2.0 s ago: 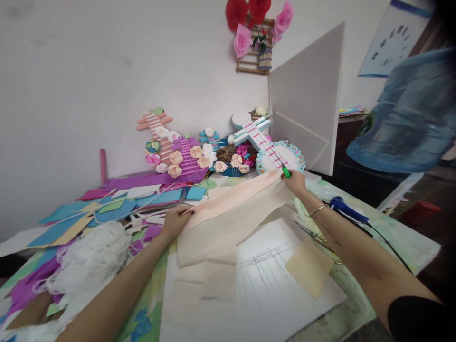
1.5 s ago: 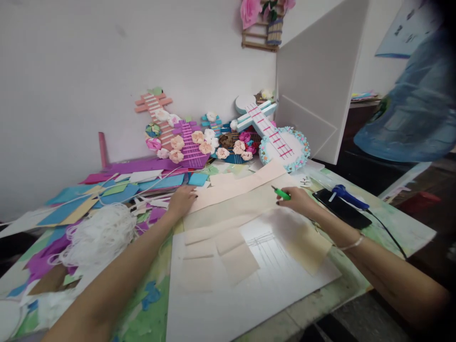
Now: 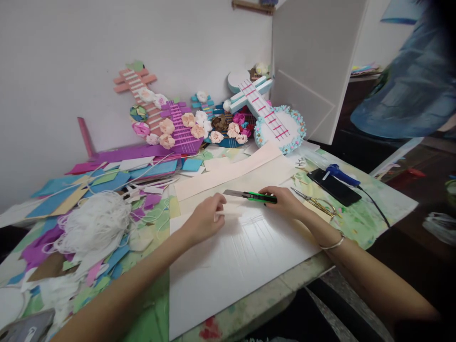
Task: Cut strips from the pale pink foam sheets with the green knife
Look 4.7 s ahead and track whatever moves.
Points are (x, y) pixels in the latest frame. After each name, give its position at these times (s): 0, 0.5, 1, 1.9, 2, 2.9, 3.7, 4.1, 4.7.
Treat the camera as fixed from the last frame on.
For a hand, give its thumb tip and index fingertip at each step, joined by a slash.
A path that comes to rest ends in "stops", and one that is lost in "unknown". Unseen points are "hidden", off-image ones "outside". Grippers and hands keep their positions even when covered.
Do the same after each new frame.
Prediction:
small pale pink foam piece: (228, 211) (218, 197) (218, 198) (221, 201) (221, 201) (217, 200) (219, 200) (221, 206) (221, 206)
left hand: (219, 217)/(225, 206) (206, 195)/(207, 188) (209, 194)/(212, 180) (221, 195)/(230, 195) (221, 195)/(229, 197) (212, 190)/(212, 186) (213, 188)/(217, 179) (225, 196)/(232, 187) (222, 195)/(228, 180)
right hand: (270, 204)/(259, 197) (264, 204)/(251, 199) (261, 200)/(250, 198) (260, 193)/(249, 194) (260, 193)/(249, 194) (260, 194)/(249, 195) (260, 195)/(249, 196) (259, 196)/(249, 196) (264, 199)/(253, 198)

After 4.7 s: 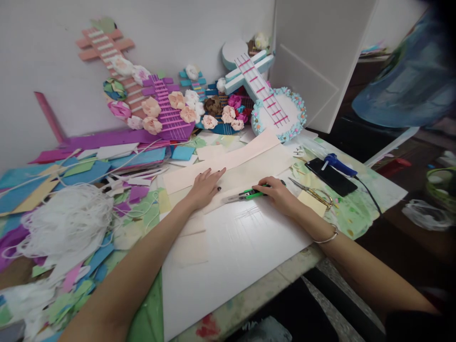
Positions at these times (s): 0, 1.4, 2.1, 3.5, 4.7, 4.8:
green utility knife: (249, 195) (246, 198) (244, 199) (239, 202) stops
right hand: (262, 191)/(251, 189) (257, 194)/(247, 193) (255, 195)/(244, 194) (251, 199)/(240, 197) (252, 202)/(238, 199) (253, 202)/(240, 199)

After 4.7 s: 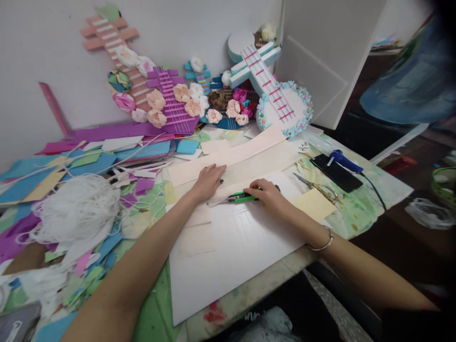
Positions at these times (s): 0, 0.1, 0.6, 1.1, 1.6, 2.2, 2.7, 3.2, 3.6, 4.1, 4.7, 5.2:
green utility knife: (242, 198) (245, 198) (242, 198) (241, 196) (240, 197) (242, 197) (240, 197) (241, 198) (241, 201) (244, 202) (244, 203) (269, 203)
left hand: (219, 180)/(226, 167) (219, 179)/(226, 168) (219, 179)/(226, 168) (219, 179)/(226, 168) (218, 179)/(225, 168) (211, 178)/(210, 173) (210, 177)/(212, 173) (216, 180)/(217, 171) (218, 180)/(219, 172) (219, 181)/(219, 172) (219, 181)/(219, 173) (209, 177)/(212, 167)
right hand: (257, 196)/(243, 193) (259, 196)/(245, 193) (256, 196)/(242, 194) (257, 195)/(242, 192) (255, 196)/(241, 192) (259, 195)/(242, 192) (255, 195)/(241, 192) (255, 196)/(241, 194) (259, 199)/(242, 194) (265, 203)/(245, 197) (265, 204)/(245, 200) (292, 209)/(275, 200)

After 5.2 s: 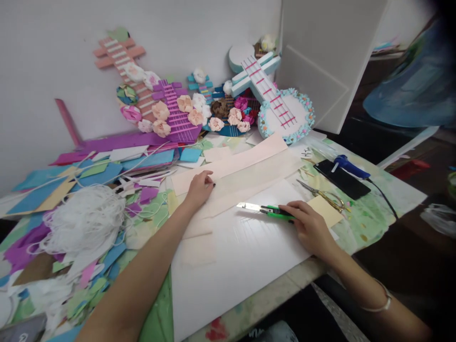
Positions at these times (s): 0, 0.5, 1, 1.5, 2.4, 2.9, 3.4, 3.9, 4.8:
green utility knife: (272, 212) (278, 216) (278, 217) (278, 216) (276, 217) (261, 207) (232, 207) (231, 213) (233, 211)
small pale pink foam piece: (218, 195) (220, 181) (221, 152) (214, 153) stops
small pale pink foam piece: (198, 247) (198, 247) (198, 247) (198, 247) (198, 241) (206, 249) (194, 212) (192, 204) (200, 211)
left hand: (211, 185)/(214, 175) (217, 163)/(215, 161) (216, 141)/(211, 141) (208, 145)/(202, 141) (192, 259)/(201, 251) (198, 261)/(215, 254) (191, 198)/(191, 196) (185, 205)/(187, 197) (204, 203)/(213, 194)
right hand: (296, 218)/(278, 209) (304, 227)/(284, 210) (300, 226)/(284, 208) (292, 223)/(284, 210) (288, 222)/(284, 212) (273, 210)/(267, 204) (238, 205)/(231, 203) (241, 209)/(232, 206) (245, 206)/(232, 205)

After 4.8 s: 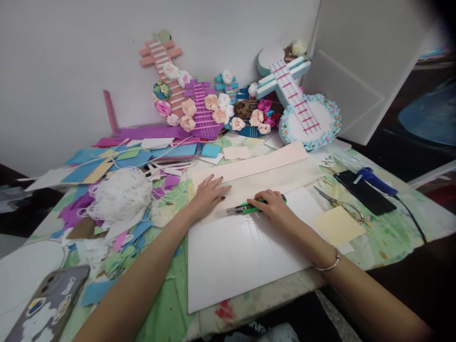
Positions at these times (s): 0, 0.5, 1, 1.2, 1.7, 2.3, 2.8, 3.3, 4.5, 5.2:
left hand: (220, 196)/(229, 189) (219, 194)/(230, 190) (218, 193)/(231, 191) (219, 194)/(231, 190) (219, 193)/(230, 189) (216, 192)/(226, 185) (211, 190)/(215, 183) (206, 188)/(212, 183) (215, 191)/(221, 187) (215, 191)/(222, 188)
right hand: (260, 204)/(247, 202) (258, 203)/(246, 201) (261, 205)/(249, 203) (264, 204)/(252, 202) (262, 202)/(250, 200) (270, 203)/(255, 201) (269, 210)/(252, 204) (266, 213)/(247, 206) (267, 215)/(248, 210) (269, 218)/(249, 211)

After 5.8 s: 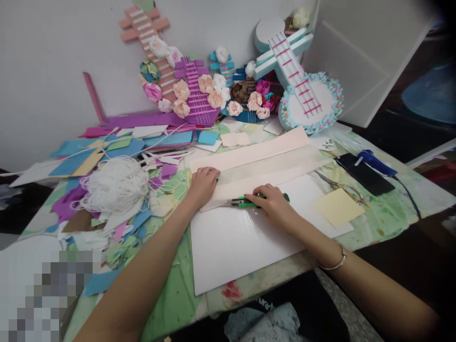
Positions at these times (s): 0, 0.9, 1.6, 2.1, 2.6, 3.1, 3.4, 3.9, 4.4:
green utility knife: (245, 201) (242, 202) (239, 203) (238, 201) (236, 202) (235, 203) (236, 200) (242, 202) (240, 201)
left hand: (215, 179)/(221, 175) (213, 179)/(221, 175) (216, 180)/(221, 175) (216, 179)/(220, 174) (206, 176)/(212, 173) (218, 178)/(218, 174) (216, 177)/(218, 175) (216, 176)/(218, 175) (213, 176)/(217, 175)
right hand: (264, 202)/(244, 197) (264, 204)/(242, 198) (260, 206)/(239, 200) (259, 203)/(238, 197) (256, 205)/(233, 198) (254, 204)/(233, 198) (251, 198)/(233, 195) (258, 201)/(240, 198) (260, 202)/(239, 197)

